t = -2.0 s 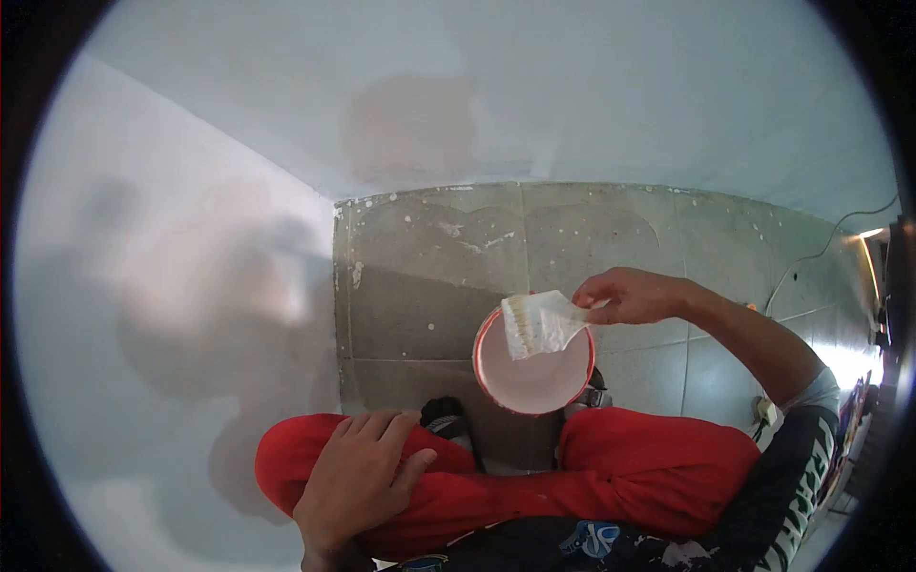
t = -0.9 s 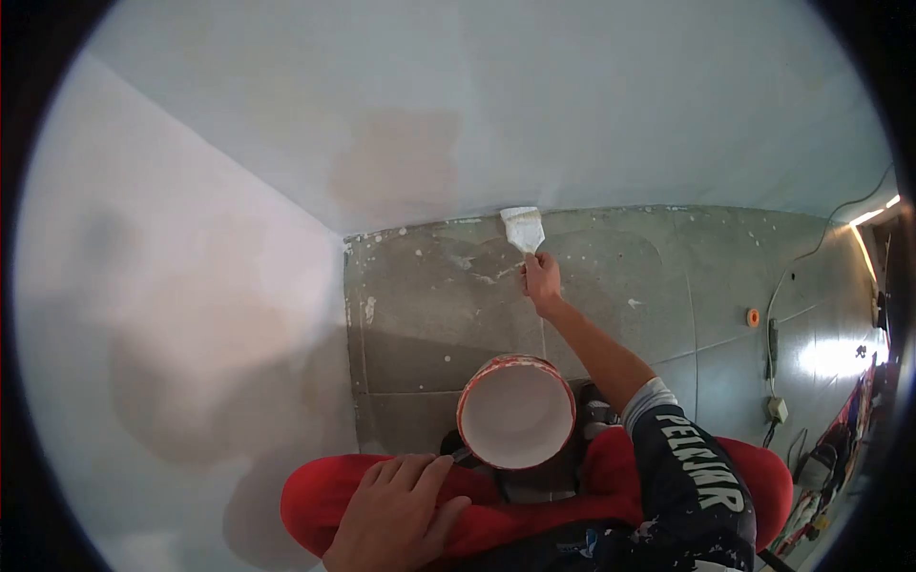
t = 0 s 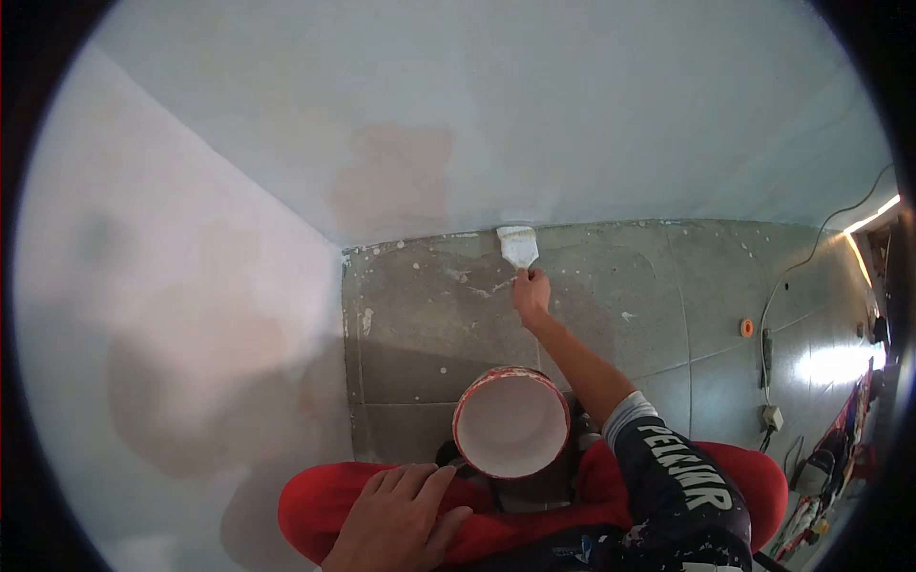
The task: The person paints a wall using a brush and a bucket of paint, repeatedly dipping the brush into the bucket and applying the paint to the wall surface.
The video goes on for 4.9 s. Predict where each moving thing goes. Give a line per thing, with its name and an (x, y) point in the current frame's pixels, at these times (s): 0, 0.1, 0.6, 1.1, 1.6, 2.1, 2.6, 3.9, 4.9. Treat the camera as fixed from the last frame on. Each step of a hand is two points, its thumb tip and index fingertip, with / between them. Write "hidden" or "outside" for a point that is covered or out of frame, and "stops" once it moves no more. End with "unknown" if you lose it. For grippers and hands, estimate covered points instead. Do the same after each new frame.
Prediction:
white paintbrush: (521, 253) (522, 252) (528, 239) (518, 250) (517, 211) (534, 213) (501, 249) (494, 219) (477, 158)
right hand: (520, 265)/(521, 272) (522, 263)/(522, 271) (527, 255)/(527, 263) (519, 261)/(518, 269) (516, 232)/(513, 241) (531, 228)/(528, 241) (502, 261)/(500, 266) (489, 234)/(490, 243) (473, 182)/(473, 195)

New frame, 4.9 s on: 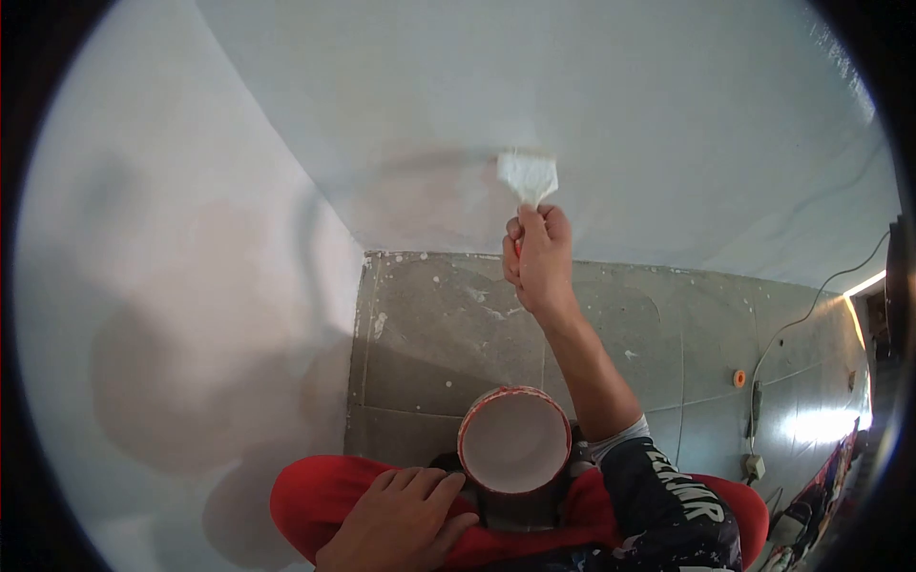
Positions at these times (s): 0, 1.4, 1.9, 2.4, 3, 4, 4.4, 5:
white paintbrush: (531, 184) (519, 158) outside (516, 83) hidden (542, 289) (565, 240) (585, 224)
left hand: (479, 520)/(463, 478) (477, 523)/(472, 477) (470, 524)/(464, 478) (464, 529)/(460, 488) (469, 528)/(465, 483) (467, 539)/(464, 494) (475, 539)/(469, 491) (482, 524)/(479, 481)
right hand: (524, 206)/(521, 218) (527, 183)/(517, 193) outside (530, 120)/(526, 136) unknown

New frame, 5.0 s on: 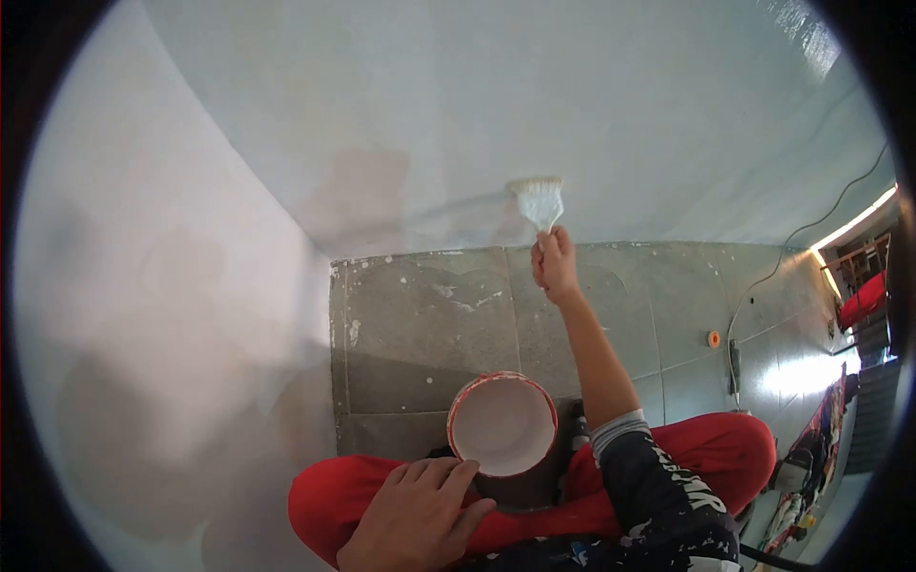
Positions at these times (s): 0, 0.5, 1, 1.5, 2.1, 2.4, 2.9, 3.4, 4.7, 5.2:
white paintbrush: (541, 210) (519, 269) (520, 272) (510, 266) (483, 272) (479, 252) (468, 240) (502, 274) (527, 267) (499, 419)
left hand: (485, 504)/(474, 464) (486, 508)/(465, 465) (492, 504)/(469, 462) (477, 498)/(460, 461) (473, 505)/(453, 466) (466, 502)/(446, 464) (449, 507)/(435, 470) (453, 504)/(440, 465) (479, 469)/(462, 436) (462, 466)/(441, 436)
right hand: (541, 229)/(542, 236) (522, 275)/(520, 278) (524, 283)/(523, 290) (511, 278)/(512, 284) (485, 280)/(488, 284) (476, 270)/(479, 277) (467, 254)/(468, 263) (504, 281)/(504, 284) (562, 270)/(571, 278) (532, 417)/(528, 412)

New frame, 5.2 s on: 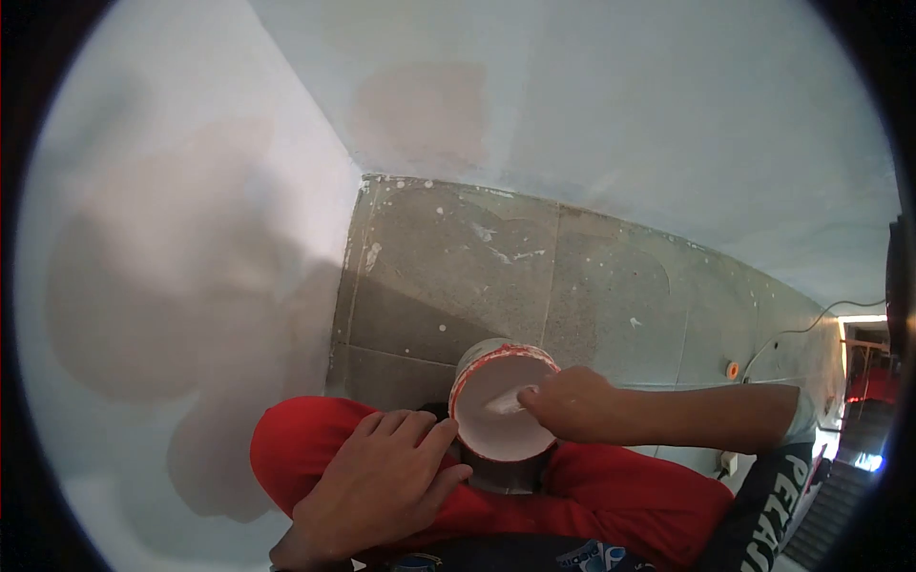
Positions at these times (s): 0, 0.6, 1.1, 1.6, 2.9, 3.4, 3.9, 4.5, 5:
white paintbrush: (511, 402) (499, 387) (494, 382) (491, 381) (568, 402) (581, 361) (464, 238) (459, 202) (460, 206)
left hand: (464, 467)/(448, 424) (466, 484)/(447, 440) (462, 484)/(444, 445) (462, 481)/(443, 440) (512, 459)/(493, 422) (499, 470)/(480, 429) (490, 512)/(479, 470) (475, 498)/(468, 455) (480, 505)/(480, 463)
right hand: (547, 410)/(544, 402) (520, 410)/(512, 399) (511, 406)/(502, 391) (513, 404)/(504, 390) (604, 395)/(597, 390) (618, 364)/(606, 386) (480, 264)/(481, 272) (448, 219)/(446, 225) (453, 224)/(452, 230)

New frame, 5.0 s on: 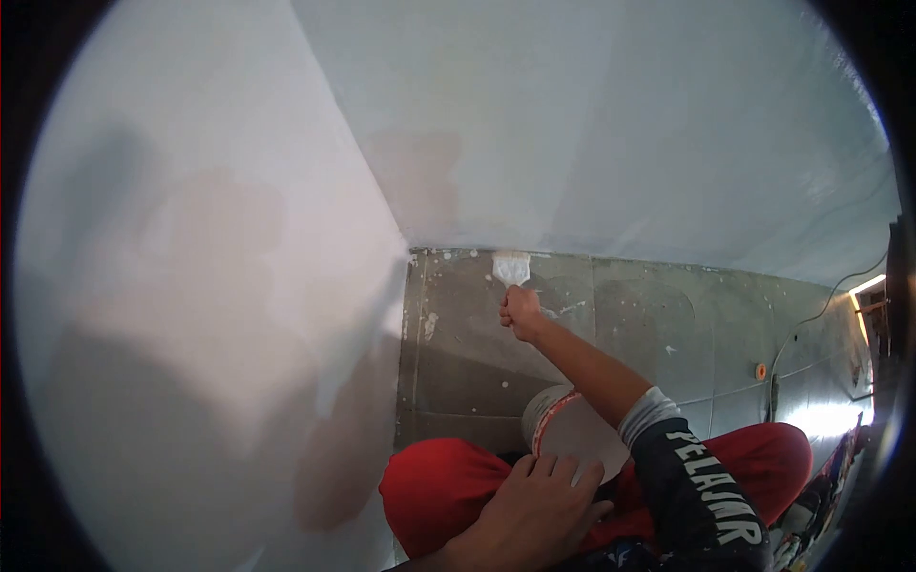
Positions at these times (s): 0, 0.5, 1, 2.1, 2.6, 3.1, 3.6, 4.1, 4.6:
white paintbrush: (511, 272) (514, 257) (508, 242) (466, 253) (462, 267) (442, 230) (461, 249) (468, 254) (487, 188)
left hand: (604, 508)/(598, 475) (607, 511)/(599, 477) (607, 520)/(599, 489) (594, 516)/(582, 482) (592, 514)/(577, 484) (579, 516)/(573, 496) (577, 522)/(572, 500) unknown
right hand: (506, 289)/(507, 294) (512, 278)/(508, 288) (503, 261)/(498, 274) (459, 261)/(454, 275) (449, 274)/(450, 284) (435, 258)/(444, 257) (448, 261)/(452, 269) (461, 265)/(463, 275) (486, 229)/(488, 240)

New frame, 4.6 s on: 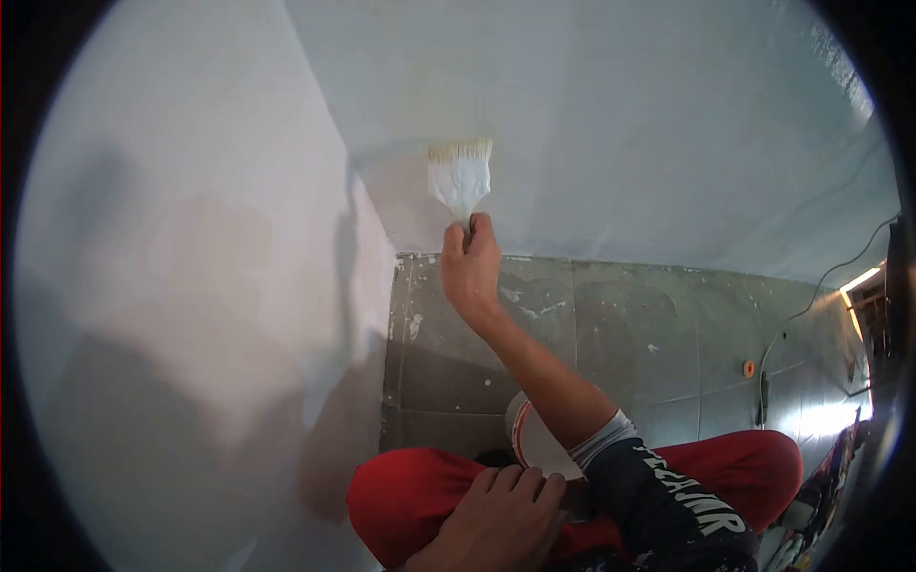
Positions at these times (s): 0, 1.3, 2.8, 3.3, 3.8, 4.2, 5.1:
white paintbrush: (461, 187) (515, 266) (549, 425) (541, 423) (541, 423) (542, 409) (549, 419)
left hand: (562, 518)/(558, 491) (579, 521)/(577, 484) (573, 491)/(557, 459) stops
right hand: (460, 224)/(463, 235) (511, 271)/(508, 279) (579, 430)/(573, 427) (570, 431)/(558, 422) (569, 434)/(559, 422) (573, 427)/(560, 412) (574, 436)/(565, 415)

